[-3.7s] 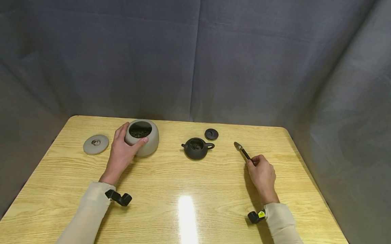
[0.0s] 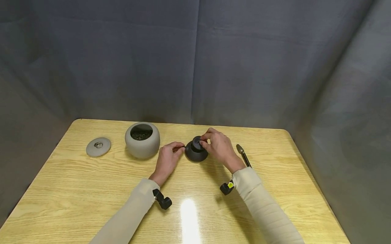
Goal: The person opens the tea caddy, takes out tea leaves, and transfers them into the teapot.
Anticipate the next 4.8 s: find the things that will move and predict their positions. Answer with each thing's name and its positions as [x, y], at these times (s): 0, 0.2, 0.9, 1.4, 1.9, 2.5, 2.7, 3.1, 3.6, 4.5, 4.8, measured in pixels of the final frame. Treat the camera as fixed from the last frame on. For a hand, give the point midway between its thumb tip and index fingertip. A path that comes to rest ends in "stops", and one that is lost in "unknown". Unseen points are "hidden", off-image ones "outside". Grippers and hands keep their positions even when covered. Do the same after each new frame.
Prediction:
left hand: [186, 145] [186, 145] [187, 145] [181, 149] [157, 153] [108, 146] [101, 143] [103, 143] [107, 143] [104, 145] [104, 147]
right hand: [200, 141] [200, 142] [199, 144] [198, 143] [173, 148] [153, 137] stops

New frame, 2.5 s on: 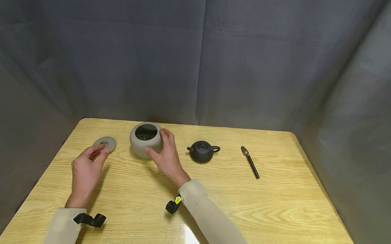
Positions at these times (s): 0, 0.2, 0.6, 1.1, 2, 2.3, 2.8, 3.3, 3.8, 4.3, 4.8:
round grey tea caddy lid: [104, 145] [104, 145] [104, 145] [105, 145] [104, 147] [105, 148] [105, 148] [106, 139] [127, 129] [145, 132] [146, 131]
left hand: [113, 145] [107, 142] [109, 142] [112, 142] [109, 144] [109, 146] [110, 144] [109, 132] [131, 122] [148, 124] [149, 123]

